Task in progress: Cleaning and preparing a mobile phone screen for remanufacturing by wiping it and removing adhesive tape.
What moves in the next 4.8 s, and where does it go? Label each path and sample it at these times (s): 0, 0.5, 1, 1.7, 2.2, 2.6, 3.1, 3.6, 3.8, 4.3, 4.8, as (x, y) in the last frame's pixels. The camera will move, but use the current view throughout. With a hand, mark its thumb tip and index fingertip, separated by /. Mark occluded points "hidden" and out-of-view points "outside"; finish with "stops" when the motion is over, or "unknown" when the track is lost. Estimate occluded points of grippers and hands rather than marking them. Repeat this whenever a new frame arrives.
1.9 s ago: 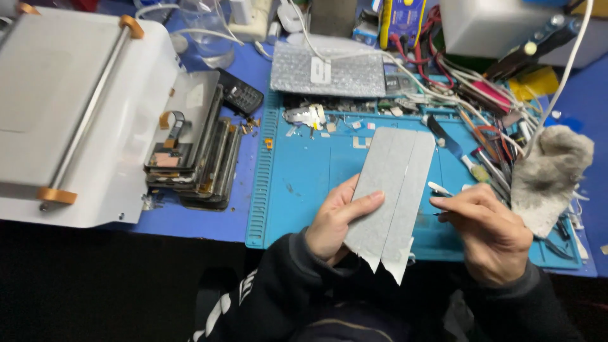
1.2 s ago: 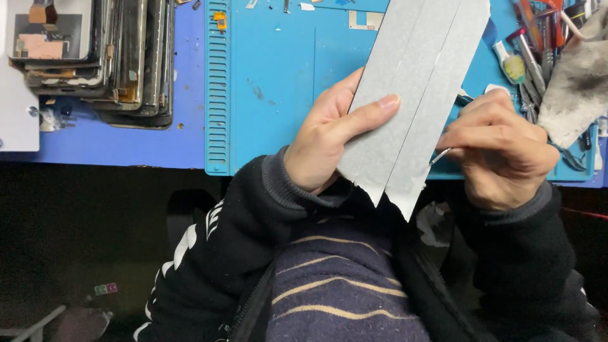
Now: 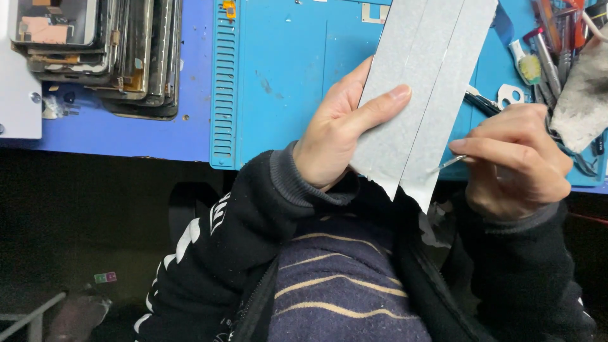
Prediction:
phone screen covered in masking tape: (424, 84) (419, 81) (420, 82) (428, 84) (430, 85) (429, 85) (435, 90) (429, 84) (427, 82) (436, 85) (408, 68)
thin metal craft knife: (453, 161) (451, 157) (458, 156) (449, 161) (469, 173) (451, 166) (445, 166) (458, 159) (451, 160) (445, 165) (500, 129)
left hand: (399, 93)/(418, 67) (395, 91)/(411, 60) (400, 96)/(415, 62) (404, 98)/(421, 68) (400, 93)/(418, 71) (405, 97)/(422, 70) (402, 96)/(424, 80) (401, 93)/(421, 69) (401, 90)/(421, 66) (405, 92)/(426, 74) (388, 77)/(408, 53)
right hand: (473, 140)/(464, 141) (459, 138)/(457, 141) (471, 144)/(465, 145) (461, 149)/(454, 146) (465, 162)/(460, 157) (459, 144)/(457, 145) (445, 155)/(444, 151) (469, 139)/(460, 142) (456, 140)/(452, 143) (442, 159)/(438, 152) (508, 127)/(512, 114)

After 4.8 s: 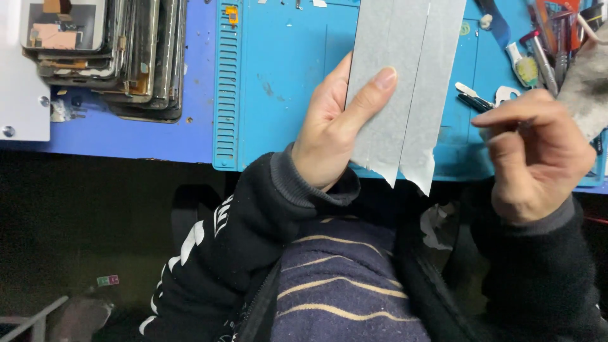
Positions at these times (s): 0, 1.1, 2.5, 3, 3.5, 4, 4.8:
phone screen covered in masking tape: (405, 71) (420, 58) (393, 27) (404, 29) stops
thin metal craft knife: (496, 131) (471, 147) (533, 203) (524, 171) (546, 162) (553, 155) (549, 137)
thin strip of white tape: hidden hidden hidden (465, 137) (486, 127) (475, 129) (515, 125)
left hand: (385, 80)/(405, 58) (409, 65)/(429, 28) (385, 28)/outside (395, 32)/(413, 2) (401, 34)/(419, 3) stops
right hand: (503, 129)/(507, 116) (449, 153)/(442, 155) (481, 176)/(503, 193) (479, 143)/(487, 134) (501, 129)/(501, 116) (484, 135)/(484, 124) (480, 144)/(540, 110)

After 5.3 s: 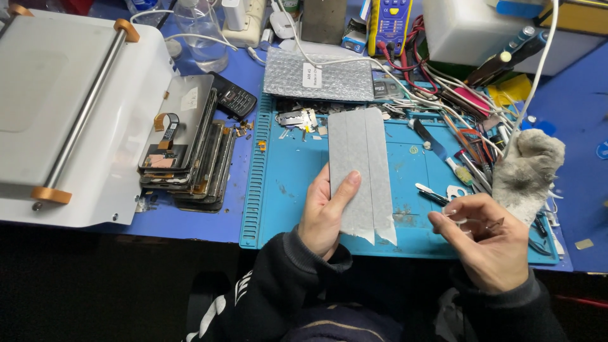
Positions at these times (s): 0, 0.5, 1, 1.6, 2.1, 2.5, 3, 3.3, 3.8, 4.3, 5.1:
thin metal craft knife: (488, 228) (500, 232) (500, 225) (501, 226) (486, 226) (486, 221) (473, 230) (473, 234) (474, 231) (484, 232) (548, 338)
thin strip of white tape: (460, 222) (480, 220) (481, 213) (436, 205) (439, 213) (441, 218) hidden hidden hidden hidden hidden
right hand: (439, 218)/(447, 209) (452, 218)/(454, 219) (447, 219)/(460, 213) (448, 211)/(442, 209) (436, 222)/(450, 221) (432, 223)/(453, 196) (434, 217)/(422, 202) (430, 228)/(431, 225) (438, 213)/(431, 195) (438, 224)/(443, 224) outside

